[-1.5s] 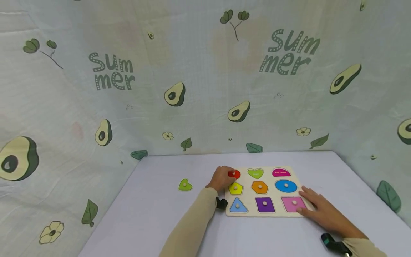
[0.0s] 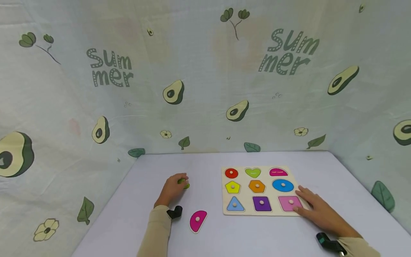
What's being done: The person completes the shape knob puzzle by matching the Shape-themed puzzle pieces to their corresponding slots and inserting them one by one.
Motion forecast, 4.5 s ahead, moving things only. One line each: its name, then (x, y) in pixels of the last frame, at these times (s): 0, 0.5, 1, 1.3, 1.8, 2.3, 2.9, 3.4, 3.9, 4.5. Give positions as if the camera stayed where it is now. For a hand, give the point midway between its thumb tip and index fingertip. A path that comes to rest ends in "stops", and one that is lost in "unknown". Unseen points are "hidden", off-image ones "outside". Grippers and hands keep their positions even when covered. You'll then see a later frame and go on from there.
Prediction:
green heart puzzle piece: (184, 184) (184, 184) (184, 185) (185, 185) (185, 184) (186, 182) (194, 178) (206, 174) (221, 172) (234, 172)
left hand: (187, 182) (184, 184) (184, 186) (184, 186) (184, 185) (184, 182) (193, 179) (206, 176) (221, 173) (235, 173)

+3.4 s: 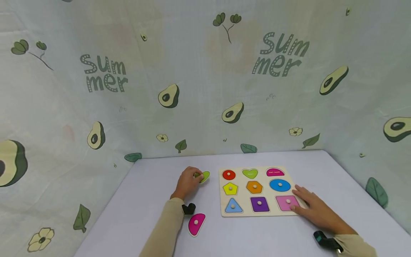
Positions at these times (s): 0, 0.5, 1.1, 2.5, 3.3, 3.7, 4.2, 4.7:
green heart puzzle piece: (203, 176) (218, 174) (230, 173) (251, 172) stops
left hand: (203, 178) (218, 175) (232, 174) (250, 173) (254, 174) stops

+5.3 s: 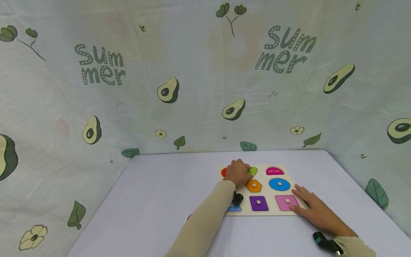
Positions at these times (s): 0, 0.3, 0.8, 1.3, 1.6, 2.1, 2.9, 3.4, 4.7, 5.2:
left hand: (255, 175) (255, 175) (255, 175) (254, 175) (254, 174) (252, 170) (225, 190) (209, 201) (201, 224) (203, 221)

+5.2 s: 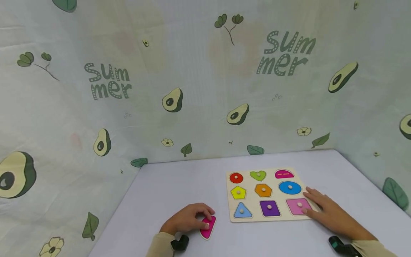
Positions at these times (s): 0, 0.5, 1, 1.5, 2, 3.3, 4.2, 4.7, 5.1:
magenta semicircle puzzle piece: (207, 226) (208, 225) (209, 222) (211, 213) (220, 202) (242, 189) (251, 183) (258, 180) (260, 178)
left hand: (212, 227) (210, 228) (210, 225) (213, 214) (222, 203) (244, 189) (254, 184) (261, 182) (264, 180)

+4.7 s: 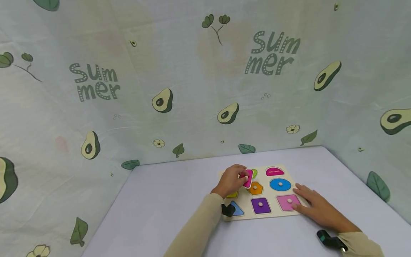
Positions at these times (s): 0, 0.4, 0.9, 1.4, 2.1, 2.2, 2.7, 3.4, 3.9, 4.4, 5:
magenta semicircle puzzle piece: (247, 178) (250, 177) (252, 174) (257, 174) (260, 168) (260, 167) (263, 169) (267, 168) (268, 172) (271, 171) (275, 171)
left hand: (251, 180) (254, 178) (256, 176) (262, 175) (263, 170) (263, 169) (266, 171) (269, 169) (270, 172) (271, 173) (275, 174)

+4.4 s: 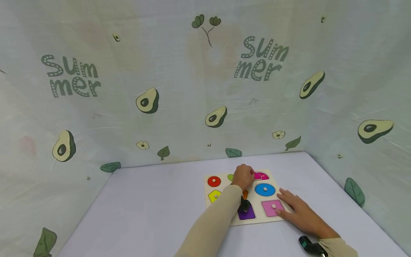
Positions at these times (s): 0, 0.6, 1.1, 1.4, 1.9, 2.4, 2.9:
left hand: (257, 177) (261, 178) (263, 178) (263, 178) (265, 179) (269, 184) (265, 187)

